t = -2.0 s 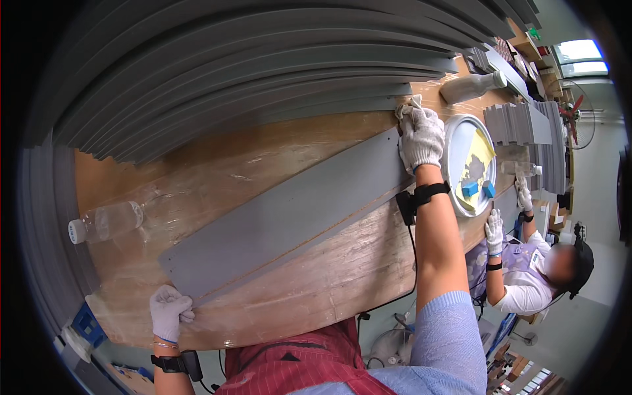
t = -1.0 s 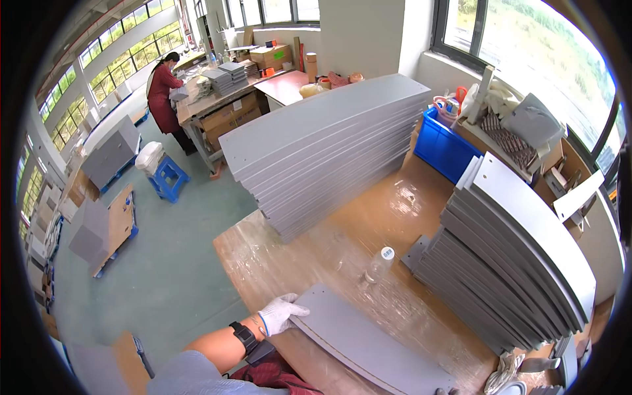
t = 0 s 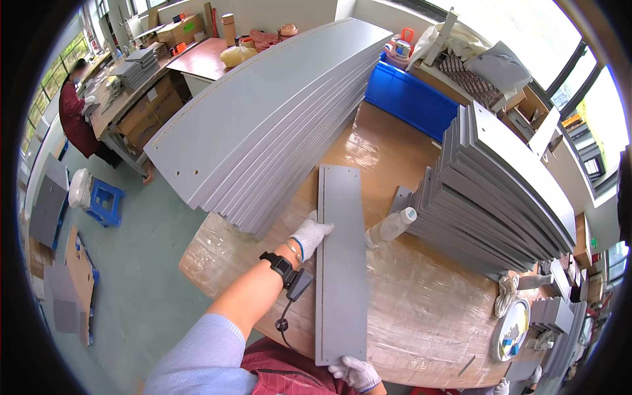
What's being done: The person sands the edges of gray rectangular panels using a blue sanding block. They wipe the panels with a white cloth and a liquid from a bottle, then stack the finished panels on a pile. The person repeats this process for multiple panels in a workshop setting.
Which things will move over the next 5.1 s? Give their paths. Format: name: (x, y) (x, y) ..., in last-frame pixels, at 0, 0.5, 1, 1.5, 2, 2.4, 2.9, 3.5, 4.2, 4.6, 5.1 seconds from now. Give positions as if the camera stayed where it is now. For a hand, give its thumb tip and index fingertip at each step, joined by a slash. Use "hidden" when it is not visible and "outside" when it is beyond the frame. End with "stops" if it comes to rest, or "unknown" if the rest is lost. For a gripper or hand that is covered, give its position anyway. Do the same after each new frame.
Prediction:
gray rectangular panel: (342, 267) (327, 204) (326, 193) (326, 189) (328, 186) (327, 189) (331, 196) (331, 196) (331, 196) (340, 176) (325, 192)
white cloth: (507, 294) (507, 294) (507, 294) (507, 294) (507, 294) (507, 294) (507, 294) (505, 286) (401, 319) (319, 190) (333, 156)
clear plastic bottle with white cap: (389, 228) (389, 228) (389, 228) (389, 228) (389, 228) (389, 228) (389, 228) (385, 229) (447, 262) stops
left hand: (333, 229)/(331, 217) (276, 258)/(279, 256) (252, 255)/(249, 249) (217, 231)/(213, 225) (214, 241)/(210, 234) (209, 236)/(207, 227) (237, 251)/(229, 238) (374, 239)/(362, 217) (374, 264)/(372, 245) (305, 261)/(307, 240) (301, 265)/(302, 247)
right hand: (344, 361)/(336, 358) (287, 292)/(276, 298) (330, 226)/(340, 224) (334, 209)/(354, 203) (332, 209)/(353, 202) (334, 202)/(354, 194) (317, 283)/(320, 264) (500, 291)/(519, 281) (401, 325)/(405, 320) (329, 200)/(329, 186) (332, 165)/(331, 158)

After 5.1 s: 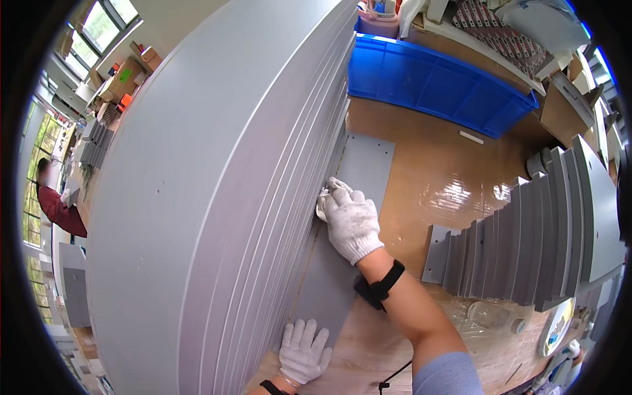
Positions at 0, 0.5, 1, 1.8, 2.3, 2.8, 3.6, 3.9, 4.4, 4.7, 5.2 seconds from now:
gray rectangular panel: (334, 252) (337, 246) (336, 237) (328, 233) (328, 233) (328, 233) (328, 233) (328, 233) (333, 243) (342, 247) (341, 245)
white cloth: (331, 197) (363, 150) (360, 341) (483, 345) (487, 348) (487, 348) (480, 356) (477, 357) (427, 327) (375, 190) (356, 167)
clear plastic bottle with white cap: (494, 317) (494, 317) (494, 317) (442, 325) (389, 272) (381, 235) (531, 311) (538, 315) stops
left hand: (327, 350)/(324, 333) (326, 351)/(323, 333) (322, 340)/(318, 322) (451, 327)/(443, 310) (392, 254)/(390, 253) (380, 207)/(388, 217) (529, 327)/(536, 302) (524, 333)/(532, 302) (330, 356)/(326, 339) (320, 359)/(320, 342) (318, 362)/(318, 345)
right hand: (333, 215)/(328, 203) (374, 161)/(375, 151) (377, 345)/(374, 329) (481, 355)/(491, 340) (484, 357)/(495, 343) (483, 356)/(494, 342) (477, 360)/(486, 346) (476, 358)/(482, 349) (431, 331)/(433, 318) (382, 197)/(381, 183) (364, 181)/(365, 173)

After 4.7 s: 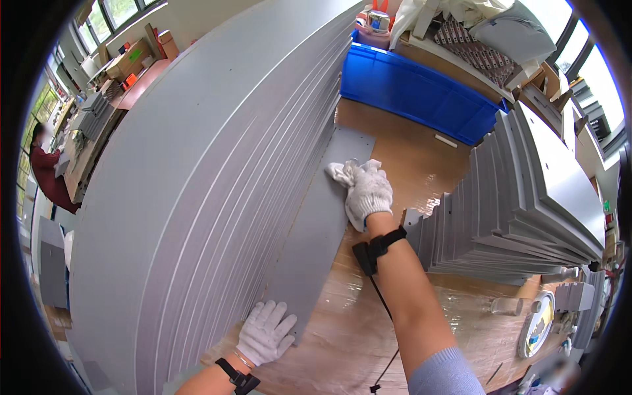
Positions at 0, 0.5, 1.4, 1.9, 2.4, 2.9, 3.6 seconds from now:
gray rectangular panel: (316, 232) (314, 228) (311, 228) (322, 203) (322, 211) (325, 234) (344, 282)
white cloth: (348, 176) (333, 158) (325, 140) (302, 222) (291, 234) (440, 356) (493, 332)
left hand: (290, 339)/(291, 319) (288, 342)/(289, 323) (290, 350)/(288, 326) (296, 355)/(289, 325) (293, 349)/(284, 321) (299, 342)/(291, 324) (509, 312)/(507, 287)
right hand: (354, 183)/(353, 171) (339, 170)/(340, 164) (329, 140)/(331, 134) (313, 223)/(315, 206) (301, 243)/(301, 226) (441, 364)/(447, 354) (488, 337)/(494, 327)

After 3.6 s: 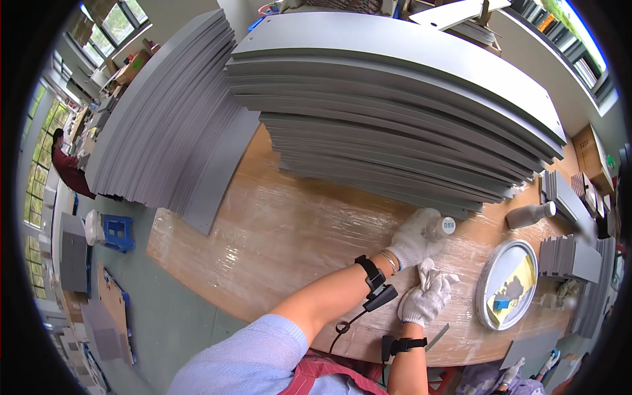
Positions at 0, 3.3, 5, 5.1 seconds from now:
gray rectangular panel: (415, 44) (238, 162) (319, 295) (317, 294)
white cloth: (434, 278) (379, 366) (412, 315) (389, 304)
clear plastic bottle with white cap: (434, 230) hidden (239, 175) (239, 175)
left hand: (438, 245)/(431, 212) (273, 76)/(284, 73) (233, 261)/(243, 259) (224, 256)/(247, 260)
right hand: (428, 284)/(435, 273) (387, 362)/(397, 357) (429, 303)/(443, 293) (387, 300)/(407, 290)

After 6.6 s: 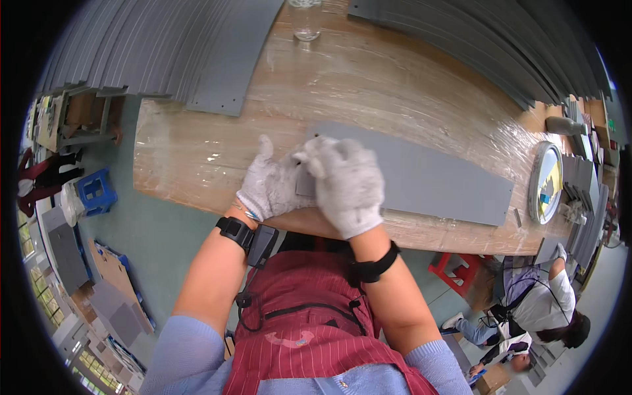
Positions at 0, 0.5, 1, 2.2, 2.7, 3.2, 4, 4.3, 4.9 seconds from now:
gray rectangular panel: (415, 178) (404, 175) (405, 175) (380, 163) (386, 158) (406, 164) (408, 175) (408, 170) (407, 168)
white cloth: (316, 156) (497, 171) (518, 150) (518, 150) (518, 150) (518, 150) (518, 150) (507, 148) (286, 170)
thin metal scraper blade: (517, 217) (517, 217) (513, 213) (310, 159) (314, 130) (432, 171) (515, 211) stops
left hand: (259, 135)/(316, 141) (251, 138)/(301, 139) (241, 139)/(280, 136) (256, 138)/(320, 134) (256, 138)/(319, 134) (257, 141)/(316, 138) (241, 144)/(293, 135) (243, 141)/(295, 133) (244, 141)/(314, 141)
right hand: (322, 161)/(326, 148) (497, 161)/(495, 165) (506, 217)/(513, 212) (325, 167)/(317, 155) (326, 142)/(322, 127) (312, 134)/(310, 119) (532, 184)/(536, 184) (514, 137)/(514, 127) (298, 207)/(287, 187)

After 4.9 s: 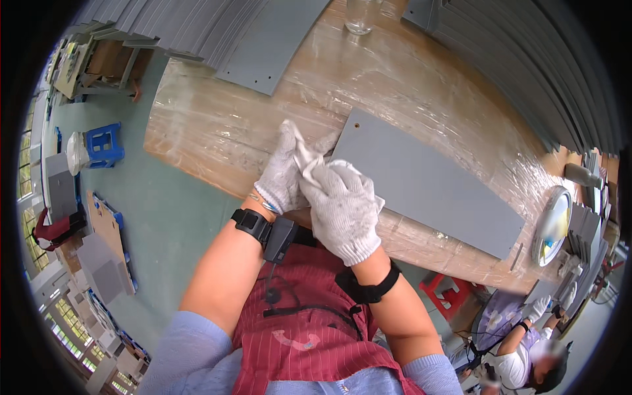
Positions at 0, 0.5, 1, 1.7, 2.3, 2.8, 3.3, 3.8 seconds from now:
gray rectangular panel: (434, 190) (453, 203) (432, 195) (430, 198) (426, 179) (388, 190) (393, 190) (413, 192)
white cloth: (314, 163) (418, 146) (509, 243) (457, 218) (529, 218) (446, 181) (499, 213) (290, 181)
left hand: (276, 122)/(346, 139) (311, 141)/(344, 138) (316, 150)/(329, 133) (278, 150)/(291, 145) (320, 151)/(323, 132) (333, 149)/(332, 143) (296, 141)/(319, 145) (263, 121)/(315, 135)
right hand: (316, 203)/(310, 181) (347, 164)/(374, 128) (509, 233)/(521, 230) (431, 239)/(444, 212) (527, 228)/(529, 217) (443, 182)/(443, 157) (495, 229)/(506, 215) (290, 208)/(285, 182)

